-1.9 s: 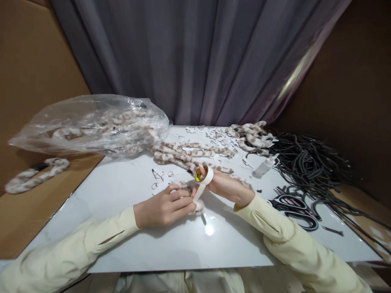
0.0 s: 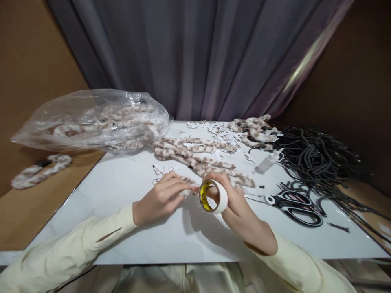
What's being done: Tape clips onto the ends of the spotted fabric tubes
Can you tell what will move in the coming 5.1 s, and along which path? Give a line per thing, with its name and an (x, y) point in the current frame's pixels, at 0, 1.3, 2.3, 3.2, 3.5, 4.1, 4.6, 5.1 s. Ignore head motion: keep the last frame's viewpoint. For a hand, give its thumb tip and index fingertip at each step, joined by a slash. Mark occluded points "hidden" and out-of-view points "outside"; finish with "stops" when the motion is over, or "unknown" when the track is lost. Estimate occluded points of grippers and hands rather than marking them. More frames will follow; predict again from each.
white tape roll with yellow core: (213, 196) (228, 197) (210, 242) (198, 196) (206, 210) (199, 190) (205, 208) (221, 232)
spotted furry fabric tube: (188, 186) (189, 192) (196, 190) (204, 183) (185, 197) (181, 193) (185, 198) (201, 184)
left hand: (184, 192)/(195, 189) (182, 193)/(178, 200) (185, 194)/(178, 202) (197, 180)/(188, 185) (195, 180)/(191, 182) (199, 165)/(191, 174) (203, 182)/(197, 185) (200, 185)/(198, 190)
right hand: (211, 189)/(204, 183) (228, 190)/(217, 180) (217, 237)/(197, 211) (218, 179)/(206, 172) (199, 182)/(196, 183) (221, 166)/(221, 179) (202, 191)/(204, 200) (213, 199)/(207, 214)

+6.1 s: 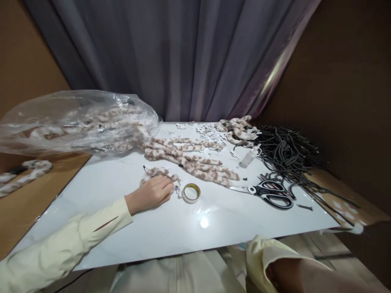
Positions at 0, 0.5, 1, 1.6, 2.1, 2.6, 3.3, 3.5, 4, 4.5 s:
white tape roll with yellow core: (191, 193) (191, 193) (191, 193) (190, 192) (198, 182) (164, 188) (167, 178) (167, 174) (202, 175) (199, 175)
spotted furry fabric tube: (165, 175) (165, 175) (167, 177) (168, 183) (173, 201) (166, 194) (160, 174) (168, 184) (177, 162) (164, 182)
left hand: (171, 189)/(169, 192) (171, 188)/(170, 191) (171, 185)/(169, 187) (170, 186)/(167, 188) (170, 197)/(174, 198) (172, 178)/(175, 177) (166, 153)/(161, 155) (167, 157)/(169, 159) (169, 168)/(172, 174) (168, 155)/(162, 157)

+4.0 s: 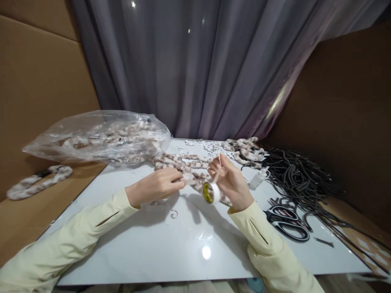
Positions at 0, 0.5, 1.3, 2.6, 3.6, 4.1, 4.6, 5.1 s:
white tape roll with yellow core: (211, 193) (208, 193) (198, 188) (200, 192) (184, 203) (187, 197) (190, 195) (189, 185)
spotted furry fabric tube: (187, 178) (174, 197) (176, 209) (176, 202) (169, 185) (172, 189) (173, 189) (174, 183)
left hand: (180, 183)/(181, 190) (179, 171)/(174, 172) (184, 181)/(180, 182) (179, 183)/(177, 188) (181, 162)/(181, 169) (184, 164)/(183, 174) (188, 162)/(186, 174) (189, 158)/(185, 170)
right hand: (220, 154)/(222, 161) (205, 164)/(210, 155) (187, 188)/(186, 185) (199, 179)/(191, 176) (185, 159)/(186, 157) (189, 156)/(190, 158) (189, 155)/(191, 160) (188, 158)/(191, 159)

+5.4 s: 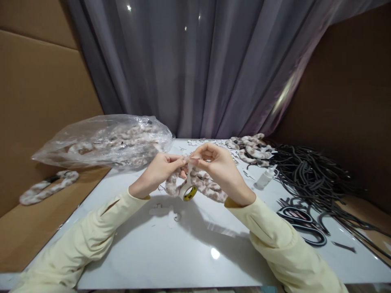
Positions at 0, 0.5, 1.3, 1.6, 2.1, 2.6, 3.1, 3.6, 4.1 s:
white tape roll with yellow core: (188, 191) (189, 198) (189, 196) (191, 199) (192, 198) (192, 197) (192, 195) (190, 196) (194, 204)
spotted furry fabric tube: (174, 186) (173, 186) (174, 190) (174, 193) (174, 194) (174, 191) (174, 190) (174, 196) (178, 202)
left hand: (188, 160)/(186, 174) (187, 161)/(186, 171) (189, 165)/(190, 175) (190, 168)/(190, 178) (190, 166)/(186, 179) (193, 167)/(188, 178) (194, 168)/(191, 178) (192, 173)/(190, 185) (196, 180)/(196, 194)
right hand: (188, 160)/(195, 158) (192, 166)/(193, 158) (191, 162)/(190, 148) (191, 165)/(190, 152) (191, 162)/(190, 154) (191, 162)/(190, 154) (191, 160)/(190, 155) (201, 172)/(197, 173) (199, 182)/(190, 179)

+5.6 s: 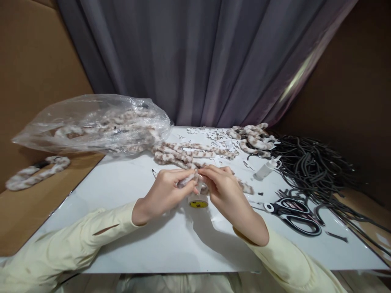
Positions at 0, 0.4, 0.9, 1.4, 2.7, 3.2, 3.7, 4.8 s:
white tape roll with yellow core: (199, 202) (199, 204) (199, 206) (201, 204) (212, 236) (197, 210) hidden (208, 165)
spotted furry fabric tube: (195, 184) (197, 187) (198, 187) (195, 189) (215, 202) (217, 201) (215, 194) (210, 196)
left hand: (195, 180)/(200, 186) (196, 183)/(202, 182) (197, 182)/(200, 176) (205, 174)/(202, 177) (209, 184)/(206, 192) (211, 189)/(205, 198) (210, 186)/(202, 197) (208, 193)/(194, 211)
right hand: (206, 176)/(194, 179) (208, 181)/(199, 185) (215, 190)/(206, 187) (214, 187)/(203, 170) (214, 215)/(202, 212) (208, 214)/(208, 210) (204, 204)/(198, 193) (211, 165)/(202, 154)

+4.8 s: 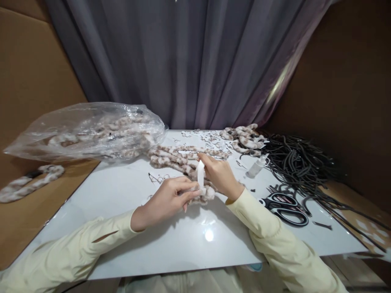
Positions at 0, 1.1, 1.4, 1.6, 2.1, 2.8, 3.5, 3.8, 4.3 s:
white tape roll with yellow core: (202, 165) (196, 174) (197, 173) (198, 170) (198, 171) (200, 170) (202, 169) (202, 172) (216, 191)
spotted furry fabric tube: (203, 194) (201, 195) (199, 195) (197, 195) (191, 192) (193, 192) (189, 193) (179, 204) (181, 207)
left hand: (202, 191)/(189, 209) (196, 197)/(198, 206) (196, 195)/(194, 206) (196, 191)/(188, 205) (196, 193)/(192, 193) (196, 193)/(196, 194) (195, 188)/(188, 189) (196, 185)/(189, 187) (199, 182)/(189, 187)
right hand: (205, 166)/(196, 156) (198, 181)/(203, 162) (196, 181)/(209, 154) (196, 179)/(213, 151) (196, 179)/(213, 152) (197, 177)/(213, 154) (199, 183)/(218, 151) (202, 189)/(218, 153) (214, 198)/(238, 185)

